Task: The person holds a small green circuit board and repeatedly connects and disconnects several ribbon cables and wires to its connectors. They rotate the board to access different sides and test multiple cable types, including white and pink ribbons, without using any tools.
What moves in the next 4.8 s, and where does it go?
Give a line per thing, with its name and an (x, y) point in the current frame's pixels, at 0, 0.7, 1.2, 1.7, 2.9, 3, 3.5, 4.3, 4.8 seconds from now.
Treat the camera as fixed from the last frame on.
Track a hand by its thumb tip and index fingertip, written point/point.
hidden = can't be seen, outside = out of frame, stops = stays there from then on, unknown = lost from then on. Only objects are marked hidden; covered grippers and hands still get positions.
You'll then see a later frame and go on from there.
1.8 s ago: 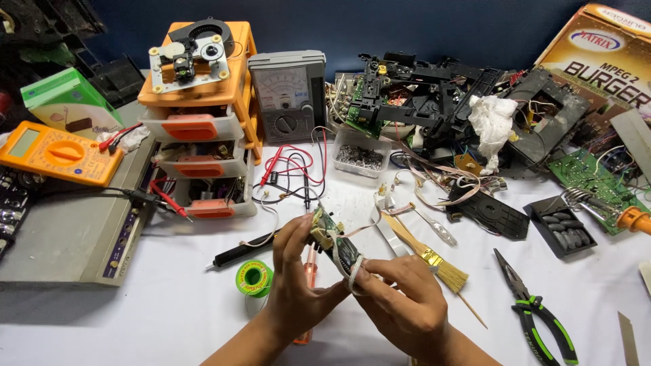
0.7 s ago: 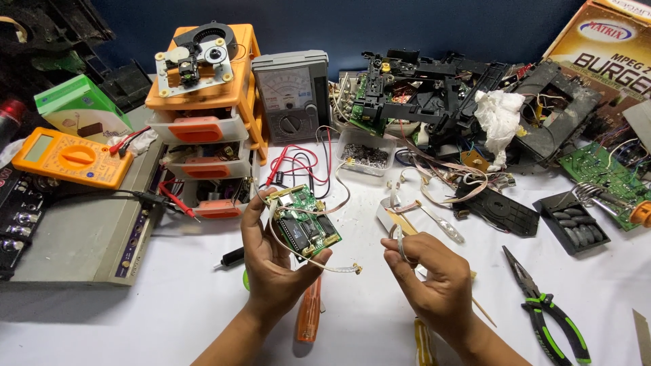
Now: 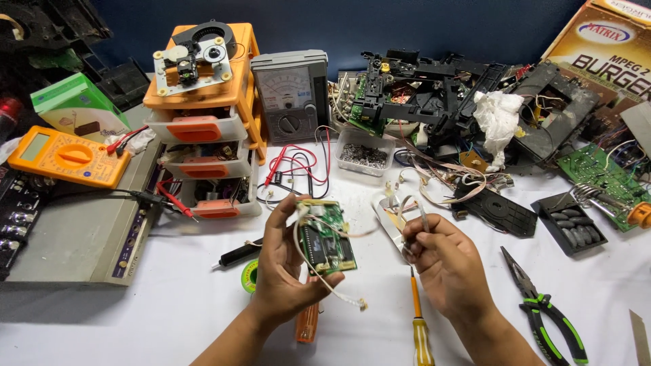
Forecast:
small green circuit board: (325, 237) (334, 252) (334, 252) (334, 254) (335, 256) (335, 255) (341, 249) (342, 251) (349, 253)
white ribbon cable: (412, 211) (403, 224) (420, 213) (417, 223) (415, 235) (416, 236) (414, 245) (392, 236) (394, 230)
left hand: (335, 276)/(295, 198) (306, 266)/(337, 216) (306, 245)/(346, 228) (306, 247)/(345, 226) (307, 257)/(347, 225) (307, 256)/(347, 225) (314, 241)/(341, 221) (314, 234)/(328, 205) (341, 251)/(336, 207)
right hand: (421, 239)/(414, 230) (413, 220)/(404, 230) (403, 236)/(399, 219) (388, 248)/(388, 240) (385, 261)/(388, 244) (386, 263)/(389, 245) (379, 273)/(380, 255) (366, 268)/(365, 250) (371, 260)/(367, 243)

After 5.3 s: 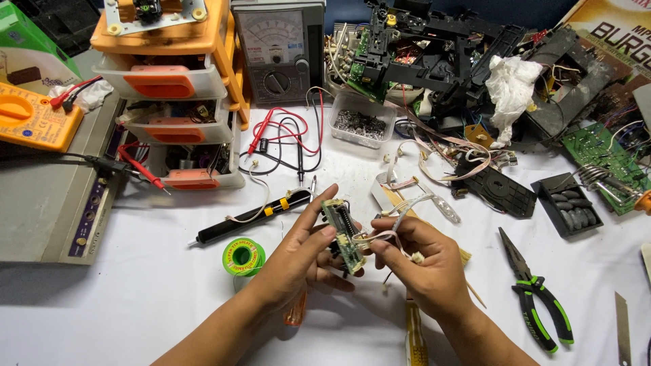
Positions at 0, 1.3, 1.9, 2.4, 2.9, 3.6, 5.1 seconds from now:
small green circuit board: (344, 236) (344, 235) (356, 243) (358, 243) (358, 243) (355, 238) (334, 224)
white ribbon cable: (403, 211) (445, 244) (422, 237) (420, 237) (422, 241) (421, 251) (381, 204)
left hand: (334, 228)/(336, 187) (343, 242)/(332, 185) (354, 257)/(347, 196) (356, 261)/(352, 200) (357, 263)/(355, 204) (358, 264)/(353, 205) (330, 238)/(321, 182)
right hand: (375, 247)/(373, 227) (383, 251)/(380, 244) (376, 255)/(370, 249) (377, 257)/(369, 254) (372, 259)/(366, 256) (369, 261)/(380, 252) (376, 257)/(378, 237)

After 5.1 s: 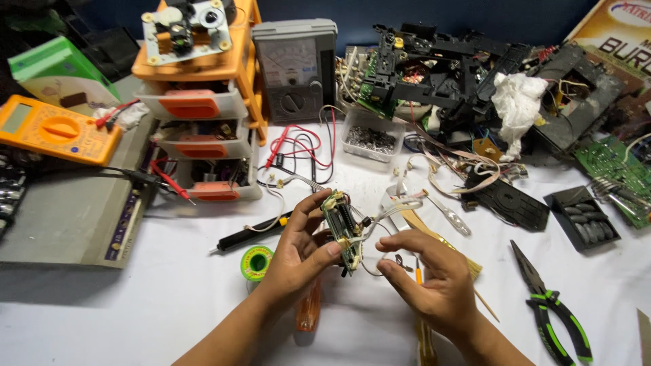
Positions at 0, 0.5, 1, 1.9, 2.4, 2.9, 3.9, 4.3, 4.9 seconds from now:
small green circuit board: (342, 232) (332, 223) (356, 240) (354, 229) (352, 234) (343, 221) (316, 211) (327, 220) (360, 251)
white ribbon cable: (387, 213) (360, 177) (387, 208) (403, 202) (412, 204) (392, 197) (353, 178) (364, 204) (412, 270)
pink ribbon cable: (412, 197) (412, 197) (412, 197) (412, 197) (412, 197) (412, 197) (408, 194) (439, 148) (459, 189)
left hand: (338, 244)/(330, 193) (327, 228)/(315, 187) (349, 247)/(340, 214) (361, 257)/(340, 231) (366, 261)/(344, 237) (352, 249)/(329, 218) (311, 228)/(286, 188) (320, 236)/(297, 189) (358, 271)/(353, 213)
right hand: (382, 264)/(384, 244) (377, 265)/(389, 244) (364, 266)/(374, 257) (373, 251)/(386, 248) (375, 254)/(383, 254) (370, 256)/(375, 242) (425, 196)/(423, 198) (444, 178)/(440, 174) (434, 213)/(438, 207)

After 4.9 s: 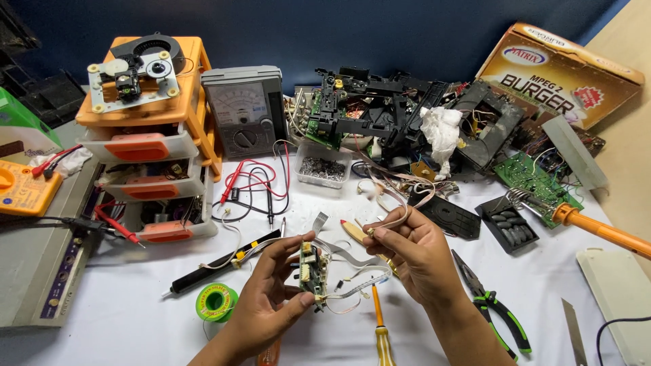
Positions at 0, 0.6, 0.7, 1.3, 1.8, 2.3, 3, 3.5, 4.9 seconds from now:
small green circuit board: (312, 274) (314, 281) (313, 282) (310, 285) (296, 275) (285, 261) (286, 258) (285, 255) (303, 303)
white ribbon cable: (360, 287) (362, 296) (362, 297) (358, 309) (313, 260) (264, 249) (259, 246) (263, 239) (310, 351)
pink ribbon cable: (397, 208) (378, 210) (377, 210) (375, 211) (371, 213) (378, 217) (378, 216) (376, 218) (350, 229)
left hand: (311, 294)/(304, 239) (309, 298)/(307, 243) (309, 298)/(308, 244) (296, 306)/(307, 241) (271, 275)/(293, 228) (251, 252)/(282, 221) (250, 245)/(278, 216) (248, 244)/(273, 215) (294, 299)/(325, 258)
right hand: (378, 232)/(382, 226) (361, 249)/(362, 235) (359, 250)/(361, 236) (359, 251)/(360, 235) (356, 256)/(357, 239) (358, 256)/(357, 243) (358, 258)/(360, 241) (357, 253)/(358, 238) (349, 254)/(345, 245)

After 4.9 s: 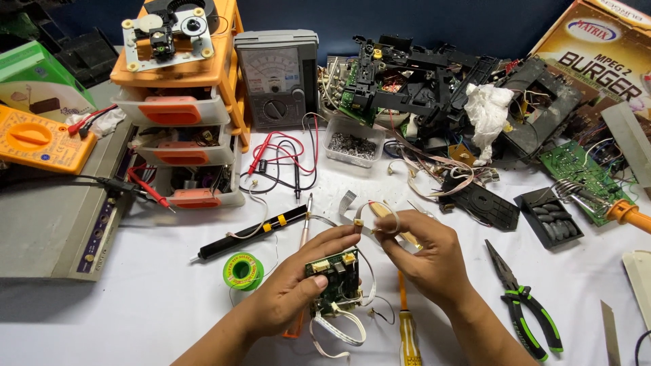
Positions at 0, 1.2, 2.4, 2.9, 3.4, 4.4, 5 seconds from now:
small green circuit board: (335, 282) (326, 258) (289, 222) (303, 230) (312, 235) (328, 255) (331, 261)
white ribbon cable: (341, 331) (329, 319) (238, 217) (282, 266) (316, 294) (353, 334) (362, 335)
pink ribbon cable: (384, 210) (415, 191) (413, 218) (374, 210) (366, 217) (368, 232) (365, 236)
left hand: (327, 277)/(358, 238) (313, 257)/(341, 218) (262, 214)/(271, 180) (265, 229)/(286, 187) (282, 241)/(305, 197) (313, 276)/(340, 230) (325, 279)/(347, 234)
right hand: (381, 236)/(378, 226) (418, 219)/(412, 211) (402, 239)/(399, 232) (385, 238)/(383, 240) (371, 252)/(370, 249) (362, 251)/(363, 255) (365, 253)/(368, 263)

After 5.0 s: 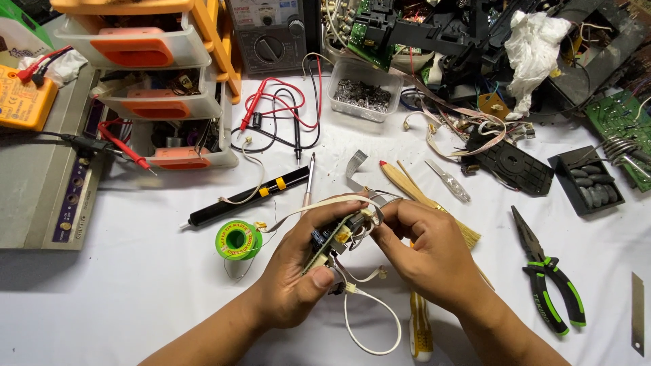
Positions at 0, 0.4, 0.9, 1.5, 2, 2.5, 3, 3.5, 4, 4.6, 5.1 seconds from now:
small green circuit board: (336, 244) (338, 250) (327, 233) (317, 242) (318, 252) (311, 257) (298, 247) (284, 197) (258, 171) (236, 173) (249, 173)
white ribbon cable: (373, 336) (370, 344) (344, 349) (319, 351) (307, 351) (291, 351) (288, 346) (262, 252) (215, 185) (181, 191) (195, 187)
pink ribbon cable: (376, 206) (377, 211) (377, 199) (379, 212) (380, 221) (382, 230) (356, 226) (329, 206) (312, 175) (294, 172) (307, 172)
left hand: (329, 270)/(357, 207) (330, 283)/(354, 215) (306, 261)/(340, 195) (287, 256)/(341, 211) (289, 264)/(345, 232) (276, 263)/(340, 237) (272, 250)/(331, 227) (238, 184)/(295, 158) (201, 168)/(255, 135) (185, 177)/(234, 135) (192, 176)/(241, 143)
right hand: (375, 225)/(379, 237) (373, 229)/(372, 237) (367, 227)/(369, 233) (368, 234)/(351, 215) (349, 256)/(350, 256) (345, 262)/(344, 262) (338, 264)/(336, 259) (397, 202)/(391, 190) (497, 141)/(500, 126) (462, 145)/(456, 137) (479, 157)/(470, 155)

